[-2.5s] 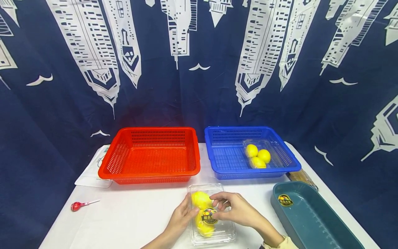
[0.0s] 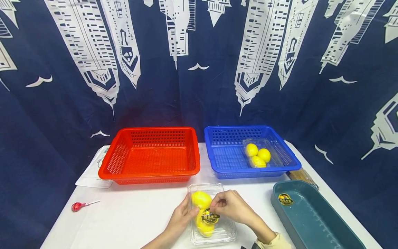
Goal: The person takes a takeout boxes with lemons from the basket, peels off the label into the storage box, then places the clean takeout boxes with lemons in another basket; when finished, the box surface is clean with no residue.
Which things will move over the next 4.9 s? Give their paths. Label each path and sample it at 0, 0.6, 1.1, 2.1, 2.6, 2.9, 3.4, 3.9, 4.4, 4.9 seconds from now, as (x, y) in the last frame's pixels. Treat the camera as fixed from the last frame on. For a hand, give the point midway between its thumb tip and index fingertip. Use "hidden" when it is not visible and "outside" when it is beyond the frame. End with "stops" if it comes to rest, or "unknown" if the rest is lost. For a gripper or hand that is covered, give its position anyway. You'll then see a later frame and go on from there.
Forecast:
round black and yellow label: (210, 216) (210, 216) (210, 216) (210, 216) (211, 216) (211, 216) (211, 215) (211, 215) (212, 214) (230, 209)
right hand: (215, 211) (217, 210) (217, 210) (218, 209) (218, 209) (219, 209) (219, 209) (218, 208) (218, 208) (236, 203)

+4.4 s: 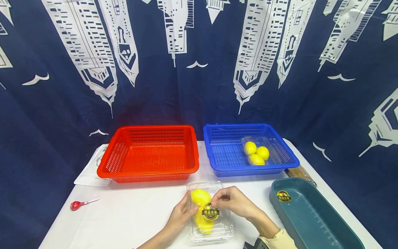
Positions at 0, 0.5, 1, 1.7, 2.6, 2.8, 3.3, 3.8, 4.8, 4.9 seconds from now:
round black and yellow label: (211, 212) (229, 206) (268, 201) (296, 209) (294, 212) stops
right hand: (217, 206) (235, 200) (273, 195) (299, 203) (297, 208) (296, 208) (296, 207) (296, 204) (272, 201) (269, 203)

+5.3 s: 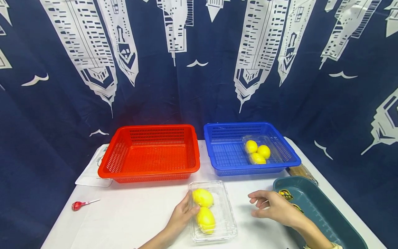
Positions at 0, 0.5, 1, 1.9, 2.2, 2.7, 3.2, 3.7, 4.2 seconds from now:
left hand: (198, 197) (198, 196) (198, 197) (198, 198) (199, 199) (198, 195) (201, 189) (218, 166) (223, 155)
right hand: (253, 205) (236, 205) (231, 204) (225, 208) stops

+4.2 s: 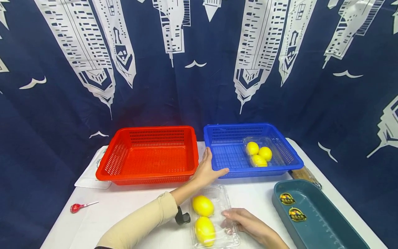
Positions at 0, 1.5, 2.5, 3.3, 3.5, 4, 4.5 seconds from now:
clear plastic box with two lemons: (213, 218) (213, 219) (229, 225) (249, 200) (249, 185) (246, 161) (238, 146)
right hand: (227, 214) (226, 216) (246, 222) (265, 191) (266, 178) (261, 156) (253, 142)

